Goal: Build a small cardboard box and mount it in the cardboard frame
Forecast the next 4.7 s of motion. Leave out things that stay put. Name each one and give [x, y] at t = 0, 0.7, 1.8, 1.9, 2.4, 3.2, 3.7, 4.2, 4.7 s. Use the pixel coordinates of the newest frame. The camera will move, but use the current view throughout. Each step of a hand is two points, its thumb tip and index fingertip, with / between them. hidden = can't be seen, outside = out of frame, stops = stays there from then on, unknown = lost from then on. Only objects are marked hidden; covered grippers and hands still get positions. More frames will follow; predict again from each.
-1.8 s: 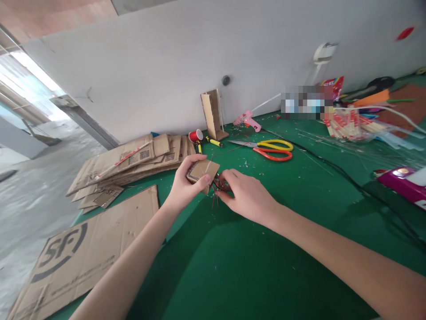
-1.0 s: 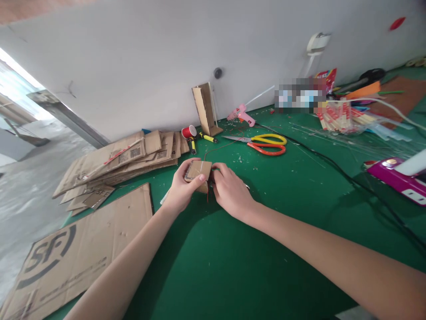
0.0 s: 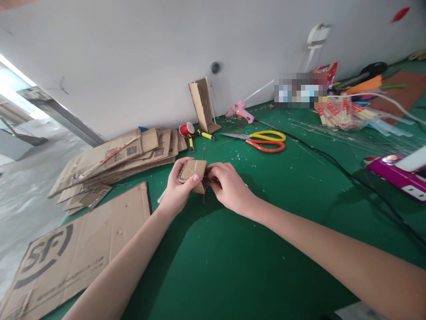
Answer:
small cardboard box: [193, 173] [190, 177] [180, 179] [179, 178] [194, 187] stops
metal pliers: hidden [215, 183] hidden hidden [204, 175] [207, 177] [205, 178] [209, 179] [217, 181]
left hand: [200, 176]/[193, 162] [191, 178]/[189, 163] [181, 190]/[182, 161] [178, 191]/[181, 161] [202, 193]/[197, 174] [201, 195]/[203, 173] [203, 201]/[203, 173] [204, 201]/[204, 174] [204, 202]/[207, 174]
right hand: [213, 181]/[207, 183] [211, 182]/[204, 186] [207, 186]/[199, 186] [208, 186]/[199, 184] [212, 177]/[206, 177] [209, 181]/[213, 180] [215, 184]/[213, 182] [212, 182]/[215, 184] [212, 189]/[228, 192]

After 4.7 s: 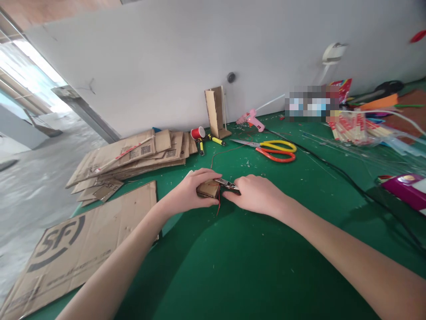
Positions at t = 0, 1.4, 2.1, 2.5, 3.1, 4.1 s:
small cardboard box: [209, 189] [206, 186] [205, 186] [201, 187] [202, 185] [198, 188]
left hand: [218, 205]/[222, 178] [217, 201]/[216, 173] [216, 198]/[215, 173] [210, 182]/[209, 161] [210, 175]/[213, 176] [208, 178]/[213, 178]
right hand: [226, 193]/[240, 197] [221, 193]/[236, 198] [221, 193]/[233, 195] [215, 192]/[229, 200] [216, 195]/[229, 203] [216, 197]/[229, 208]

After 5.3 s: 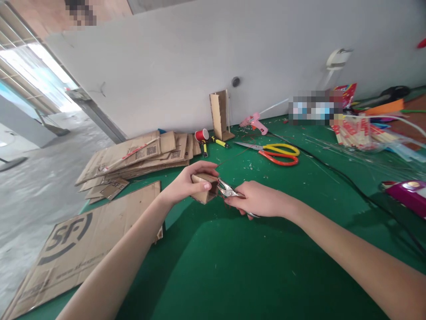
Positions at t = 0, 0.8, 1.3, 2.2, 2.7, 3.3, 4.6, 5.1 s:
small cardboard box: [204, 188] [213, 184] [209, 178] [217, 188] [222, 191] [223, 190] [225, 185] [223, 184]
metal pliers: [232, 193] [238, 183] [237, 182] [238, 185] [238, 186] [241, 185] [250, 186] [248, 184]
thin red wire: hidden [227, 201] [224, 199] [227, 207] [229, 208] [230, 209] [237, 203] [238, 202]
left hand: [212, 187]/[216, 167] [224, 202]/[225, 166] [218, 190]/[216, 160] [225, 203]/[226, 174] [227, 204]/[233, 178] [223, 201]/[228, 176] [232, 197]/[226, 170] [229, 194]/[223, 169]
right hand: [226, 200]/[239, 209] [240, 184]/[247, 187] [241, 184]/[247, 186] [241, 187]/[247, 189] [240, 189]/[246, 189] [245, 189]/[250, 190] [239, 194]/[240, 194] [240, 193]/[243, 197]

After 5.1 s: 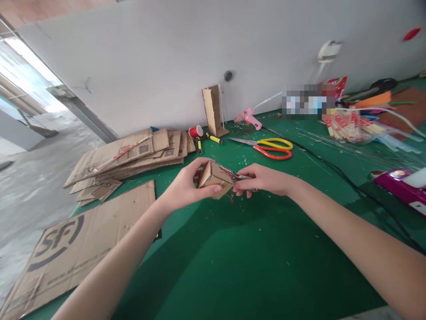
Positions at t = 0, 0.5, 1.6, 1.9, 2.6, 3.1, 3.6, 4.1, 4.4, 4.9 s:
small cardboard box: [216, 180] [215, 183] [203, 176] [203, 177] [203, 175] [202, 175] [200, 146] [217, 126] [215, 126] [224, 123]
metal pliers: [241, 179] [236, 177] [218, 168] [218, 169] [218, 166] [216, 166] [219, 149] [224, 146] [220, 146] [225, 144]
thin red wire: [231, 197] [230, 200] [219, 191] [220, 192] [220, 190] [220, 190] [218, 171] hidden hidden hidden
left hand: [222, 189]/[216, 165] [218, 199]/[217, 170] [206, 189]/[202, 165] [205, 190]/[203, 165] [206, 189]/[202, 163] [206, 189]/[201, 165] [220, 197]/[216, 181] [222, 176]/[216, 177] [219, 175]/[216, 176] [213, 171]/[214, 163]
right hand: [233, 188]/[236, 192] [232, 182]/[243, 184] [216, 170]/[226, 172] [218, 171]/[225, 171] [217, 168]/[224, 168] [214, 170]/[223, 170] [209, 156]/[219, 164] [207, 139]/[218, 156] [202, 140]/[213, 156] [201, 135]/[208, 147]

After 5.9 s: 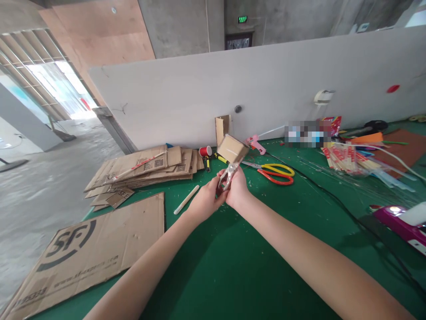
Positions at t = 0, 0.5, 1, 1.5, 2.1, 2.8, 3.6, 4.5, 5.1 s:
small cardboard box: [232, 149] [228, 156] [230, 155] [216, 177] [220, 190] [218, 191] [213, 189] [211, 190] [233, 189]
metal pliers: [227, 177] [233, 174] [236, 176] [227, 178] [226, 184] [224, 184] [223, 184] [227, 182] [230, 165]
thin red wire: hidden hidden [224, 187] hidden hidden hidden hidden hidden [234, 191]
left hand: [225, 190]/[223, 181] [226, 197]/[227, 180] [214, 181]/[211, 188] [229, 182]/[213, 166] [230, 184]/[216, 180] [227, 187]/[217, 181] [222, 186]/[214, 179] [217, 181]/[211, 177] [230, 175]/[228, 165]
right hand: [233, 162]/[216, 170] [242, 158]/[229, 174] [247, 152]/[233, 173] [228, 164]/[233, 186] [227, 170]/[232, 187] [224, 175]/[231, 186] [224, 172]/[230, 188] [230, 166]/[237, 186] [233, 142]/[228, 164]

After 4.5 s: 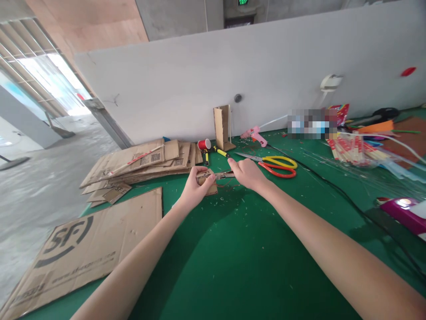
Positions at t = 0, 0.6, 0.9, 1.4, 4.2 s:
small cardboard box: [208, 184] [231, 183] stops
metal pliers: [226, 175] [227, 156] [231, 166] [235, 168] hidden
left hand: [214, 174]/[208, 171] [228, 167]/[226, 157] [235, 176]/[232, 161] [232, 179]/[233, 166] unknown
right hand: [228, 158]/[236, 180] [231, 129]/[225, 155] [242, 124]/[228, 153] [246, 125]/[233, 156] [232, 128]/[224, 114]

